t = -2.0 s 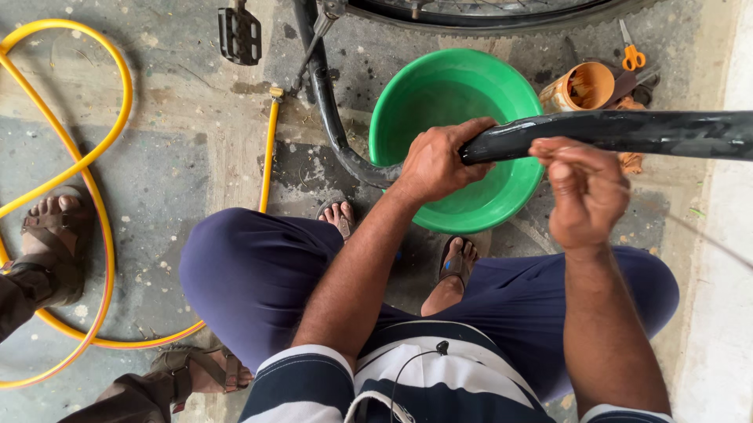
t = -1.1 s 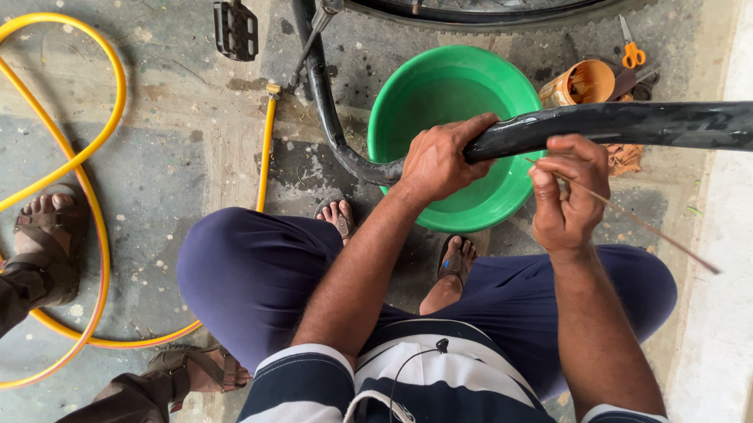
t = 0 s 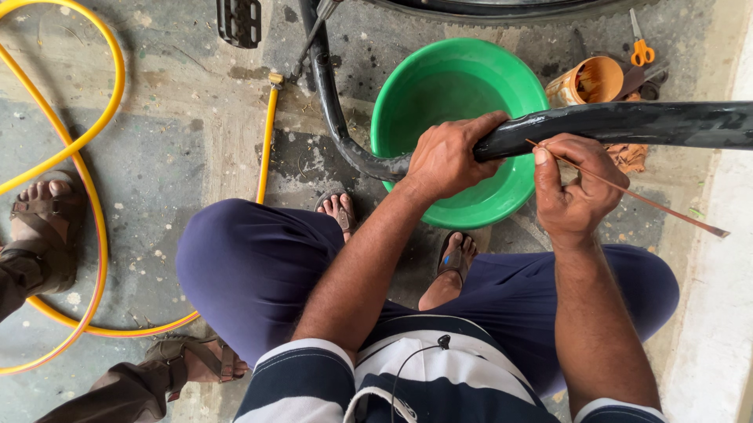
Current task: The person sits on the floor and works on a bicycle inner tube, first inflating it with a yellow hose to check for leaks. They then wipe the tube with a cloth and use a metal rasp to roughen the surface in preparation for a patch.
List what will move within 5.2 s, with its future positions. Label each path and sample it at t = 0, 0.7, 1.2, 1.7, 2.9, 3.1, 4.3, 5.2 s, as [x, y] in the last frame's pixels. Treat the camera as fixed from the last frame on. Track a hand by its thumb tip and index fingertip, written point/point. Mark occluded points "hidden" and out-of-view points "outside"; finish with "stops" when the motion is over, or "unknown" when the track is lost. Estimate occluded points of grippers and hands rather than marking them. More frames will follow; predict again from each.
black bicycle inner tube: [512, 137] [512, 136] [510, 135] [510, 141] [508, 178] [510, 175] [503, 180] [499, 155]
thin brown stick: [627, 190] [615, 175] [590, 161] [638, 153] [592, 113] [593, 112] [574, 150] [498, 217]
left hand: [497, 164]/[504, 114] [504, 163]/[507, 116] [499, 163]/[504, 129] [504, 167]/[503, 123] [504, 170]/[506, 163] [501, 167]/[501, 162] [482, 137]/[483, 141] [488, 183]/[484, 148]
right hand: [541, 147]/[549, 148] [533, 137]/[541, 139] [519, 139]/[524, 138] [538, 139]/[542, 135] [521, 159]/[540, 133] [522, 154]/[543, 129] [576, 146]/[589, 144] [528, 181]/[526, 181]

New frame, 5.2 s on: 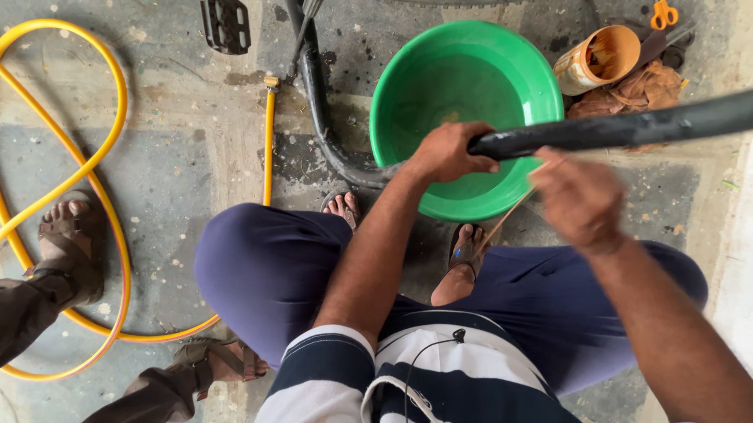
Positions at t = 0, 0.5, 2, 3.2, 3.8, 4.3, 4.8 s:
black bicycle inner tube: [508, 143] [491, 130] [502, 130] [502, 130] [504, 126] [495, 131] [512, 151]
thin brown stick: [508, 211] hidden [596, 150] [586, 142] [542, 168] [551, 160] [571, 129]
left hand: [497, 173]/[492, 136] [482, 153]/[471, 122] [498, 159]/[494, 118] [499, 156]/[497, 118] [495, 155]/[496, 133] [490, 155]/[492, 123] [513, 149]/[519, 129]
right hand: [539, 172]/[537, 172] [467, 174]/[458, 170] [524, 135]/[531, 133] [520, 132]/[529, 129] [506, 134]/[511, 137] [503, 136]/[507, 131] [523, 140]/[526, 133]

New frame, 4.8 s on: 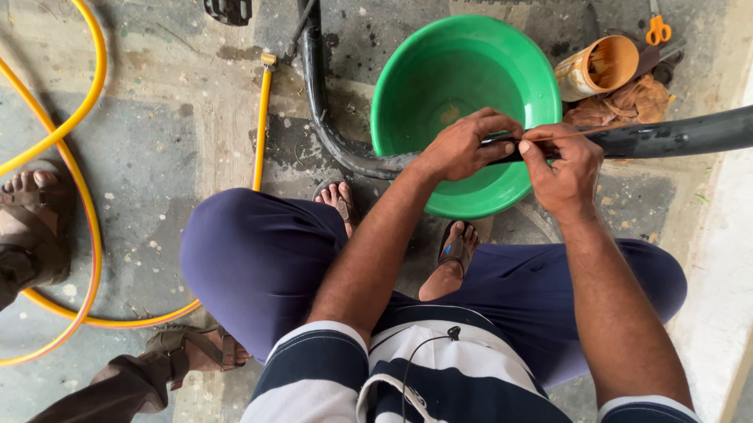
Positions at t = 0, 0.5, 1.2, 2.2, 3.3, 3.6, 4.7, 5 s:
black bicycle inner tube: [512, 152] [514, 153] [513, 157] [460, 144] [444, 144] [446, 143] [427, 131] [428, 131]
thin brown stick: [571, 134] [569, 143] [568, 153] [524, 216] stops
left hand: [513, 149]/[519, 131] [519, 149]/[520, 137] [505, 179]/[519, 116] [409, 174]/[392, 151] [391, 166]/[383, 160] [393, 167]/[383, 160] [357, 159]/[346, 155] [357, 164]/[346, 159]
right hand: [524, 142]/[527, 135] [527, 153]/[528, 143] [533, 213]/[530, 208] [514, 121]/[524, 109] [491, 112]/[497, 103] [492, 114]/[498, 105] [474, 80]/[477, 78] [470, 82]/[473, 77]

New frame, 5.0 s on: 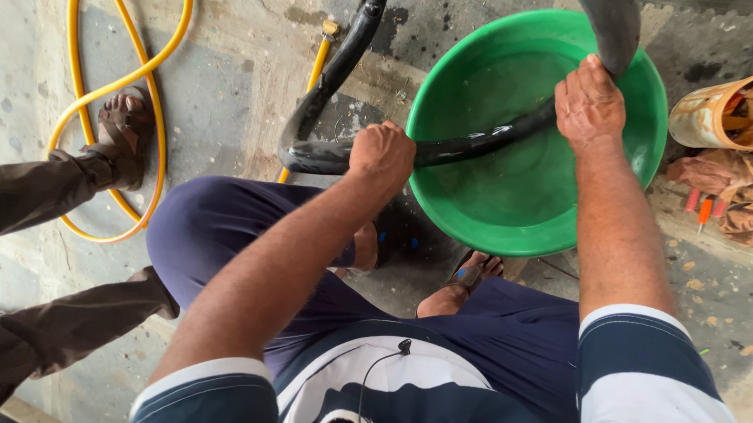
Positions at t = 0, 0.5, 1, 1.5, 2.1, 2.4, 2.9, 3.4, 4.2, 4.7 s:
black bicycle inner tube: [489, 140] [483, 140] [487, 138] [482, 143] [537, 91] [579, 118] [573, 117] [551, 132] [519, 79] [542, 91]
left hand: [395, 158]/[386, 149] [390, 159]/[382, 151] [394, 160]/[387, 150] [400, 132]/[396, 133] outside outside outside outside outside outside
right hand: [565, 91]/[573, 85] [559, 94]/[570, 94] [559, 92]/[568, 95] [553, 111]/[552, 89] [604, 163]/[657, 117] [678, 208]/[732, 169] [649, 182]/[697, 145] [642, 230]/[693, 215] [561, 146]/[628, 140] [594, 175]/[661, 166]

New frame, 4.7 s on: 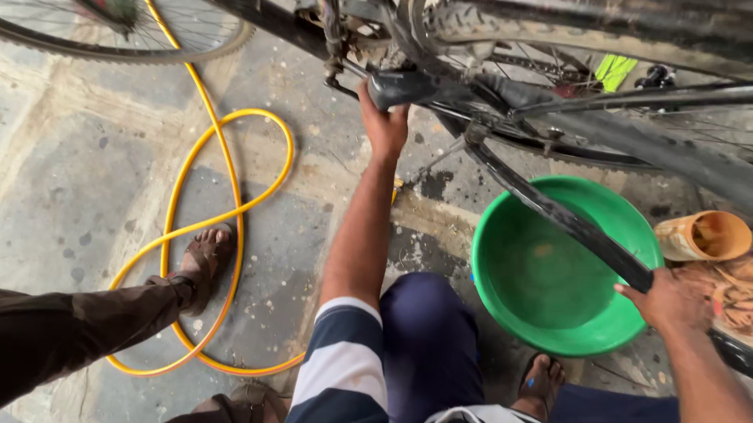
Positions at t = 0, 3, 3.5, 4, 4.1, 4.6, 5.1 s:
black bicycle inner tube: [571, 223] [567, 250] [573, 247] stops
left hand: [409, 91]/[372, 66] [376, 245]/[372, 236] [413, 278]/[413, 266] [401, 212]/[391, 199] [425, 215]/[417, 188] [410, 224]/[418, 215] [424, 94]/[404, 45]
right hand: [610, 285]/[657, 275] [621, 301]/[645, 281] [521, 199]/[475, 214] [501, 195]/[469, 192] [483, 180]/[465, 176] [511, 153]/[472, 120] [457, 112]/[430, 128]

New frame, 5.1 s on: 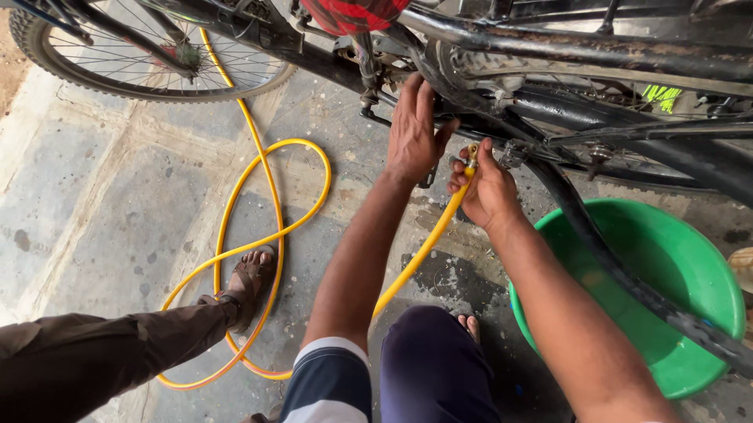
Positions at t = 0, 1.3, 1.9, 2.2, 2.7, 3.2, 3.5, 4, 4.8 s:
black bicycle inner tube: [624, 280] [625, 279] [659, 305] [665, 312] [671, 312] [636, 249] [700, 291] [630, 321] [621, 310]
left hand: [455, 121]/[433, 75] [462, 134]/[448, 121] [442, 132]/[442, 127] [455, 214]/[432, 163] [404, 293]/[399, 275] [420, 233]/[420, 217] [569, 241]/[602, 221] [549, 256]/[539, 235] [549, 238]/[544, 226]
right hand: [490, 137]/[463, 154] [479, 123]/[455, 136] [465, 127]/[438, 138] [496, 159]/[460, 166] [543, 251]/[569, 231] [601, 251]/[624, 229] [733, 350]/[751, 331] [631, 362]/[617, 320] [615, 335]/[594, 301]

